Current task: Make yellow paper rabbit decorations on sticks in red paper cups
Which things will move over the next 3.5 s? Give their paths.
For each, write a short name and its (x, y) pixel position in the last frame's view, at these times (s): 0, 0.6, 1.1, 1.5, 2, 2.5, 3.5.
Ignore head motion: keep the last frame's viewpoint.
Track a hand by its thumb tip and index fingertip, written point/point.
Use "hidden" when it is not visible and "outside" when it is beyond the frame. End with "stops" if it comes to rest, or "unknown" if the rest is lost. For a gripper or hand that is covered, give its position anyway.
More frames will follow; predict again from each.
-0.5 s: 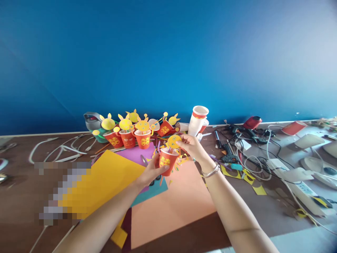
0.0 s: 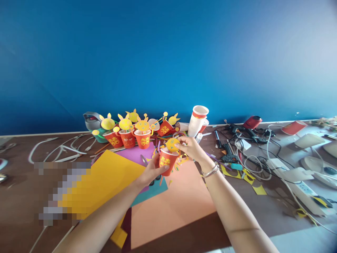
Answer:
right hand: (174, 144)/(175, 146) (175, 144)/(175, 145) (174, 146)/(174, 145) (173, 146)/(173, 144) (171, 148)/(172, 142) (172, 150)/(174, 141) unknown

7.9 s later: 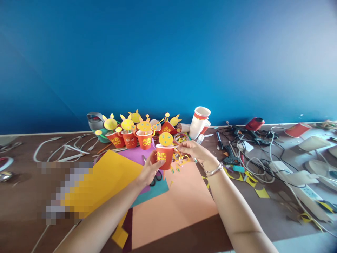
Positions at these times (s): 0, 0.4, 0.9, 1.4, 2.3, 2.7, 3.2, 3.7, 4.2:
red paper cup: (165, 157) (164, 157) (166, 159) (166, 166) (167, 171) (166, 172) (165, 172) (172, 187) (172, 187)
yellow paper head on a stick: (166, 139) (162, 140) (164, 144) (165, 147) (164, 152) (162, 154) (160, 155) (162, 164) (165, 169)
left hand: (165, 159)/(162, 149) (166, 160)/(162, 147) (153, 149)/(156, 145) (159, 152)/(162, 153) (161, 153)/(164, 153) (164, 156)/(164, 154) (161, 153)/(160, 155) (164, 164)/(165, 159) (164, 162)/(167, 160)

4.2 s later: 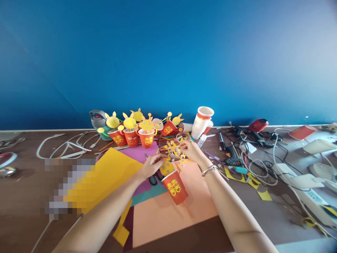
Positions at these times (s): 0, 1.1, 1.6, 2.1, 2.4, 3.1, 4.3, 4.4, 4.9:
small white glue bottle: (202, 141) (202, 141) (202, 141) (202, 139) (202, 139) (167, 151) stops
left hand: (165, 161)/(168, 159) (161, 155)/(164, 153) (164, 155)/(165, 154) (162, 154)/(161, 155) (160, 153)/(160, 153) (155, 150)/(155, 151) (158, 151)/(158, 153) stops
right hand: (183, 150)/(179, 147) (183, 165)/(178, 165) (178, 154)/(174, 155) (195, 137)/(198, 129) (199, 142)/(203, 137) (164, 156)/(163, 150) (164, 156)/(163, 156) (163, 156)/(163, 157) (161, 154)/(164, 159)

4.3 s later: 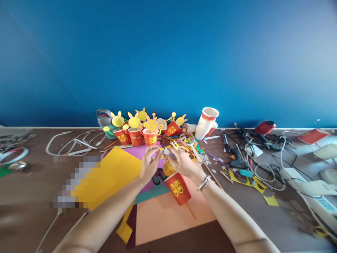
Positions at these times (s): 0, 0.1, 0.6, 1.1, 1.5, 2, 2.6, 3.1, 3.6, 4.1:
small white glue bottle: (170, 153) (170, 153) (169, 153) (170, 154) (171, 156) (172, 156) (185, 144) (197, 139) (187, 146) (173, 153)
right hand: (167, 156)/(166, 156) (167, 156)/(166, 156) (165, 154)/(167, 159) (168, 150)/(169, 159) (167, 153)/(167, 156) (169, 152)/(168, 157) (183, 139)/(181, 144) (195, 138)/(195, 135) (186, 149)/(184, 145) (172, 156)/(167, 154)

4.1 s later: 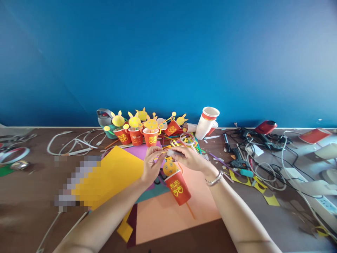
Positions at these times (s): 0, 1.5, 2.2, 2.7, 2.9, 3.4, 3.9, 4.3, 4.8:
small white glue bottle: (173, 153) (171, 151) (171, 150) (182, 144) (200, 136) (207, 139) stops
small yellow paper strip: (164, 150) (162, 149) (163, 149) (164, 149) (163, 149) (165, 150) (169, 153) (170, 156) (169, 159)
left hand: (164, 154)/(167, 152) (163, 151)/(164, 154) (162, 151)/(163, 154) (164, 151)/(165, 154) (164, 151)/(164, 154) (165, 152)/(166, 154) (168, 156)/(168, 158) (166, 157)/(167, 159) (166, 162)/(166, 164)
right hand: (172, 155)/(167, 153) (169, 154)/(168, 151) (169, 154)/(168, 150) (179, 146)/(179, 142) (196, 141)/(197, 137) (205, 142)/(208, 136) (178, 148)/(177, 149) (174, 151)/(174, 153) (172, 157)/(172, 158)

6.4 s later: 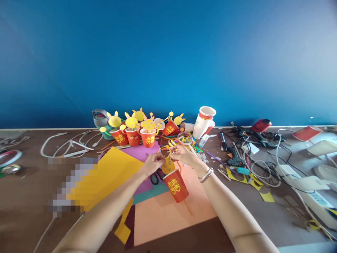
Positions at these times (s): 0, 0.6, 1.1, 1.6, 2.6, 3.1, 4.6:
red paper cup: (176, 186) (176, 186) (176, 186) (176, 186) (176, 186) (181, 183) (184, 182)
small white glue bottle: (203, 141) (203, 141) (203, 141) (203, 141) (203, 141) (185, 140) (151, 143)
black-handled scissors: (155, 176) (155, 176) (154, 173) (150, 166) (213, 140) (202, 156) (172, 153)
large yellow paper sheet: (108, 179) (108, 179) (105, 178) (101, 181) stops
left hand: (165, 161)/(164, 163) (163, 157)/(165, 158) (152, 158)/(151, 153) (151, 153)/(150, 142) (161, 151)/(160, 146) (173, 159)/(168, 143) (154, 145)/(157, 146)
right hand: (170, 156)/(171, 152) (178, 156)/(172, 153) (181, 151)/(175, 153) (168, 155)/(162, 153) (207, 132)/(214, 139) (185, 144)/(195, 148) (169, 157)/(168, 149)

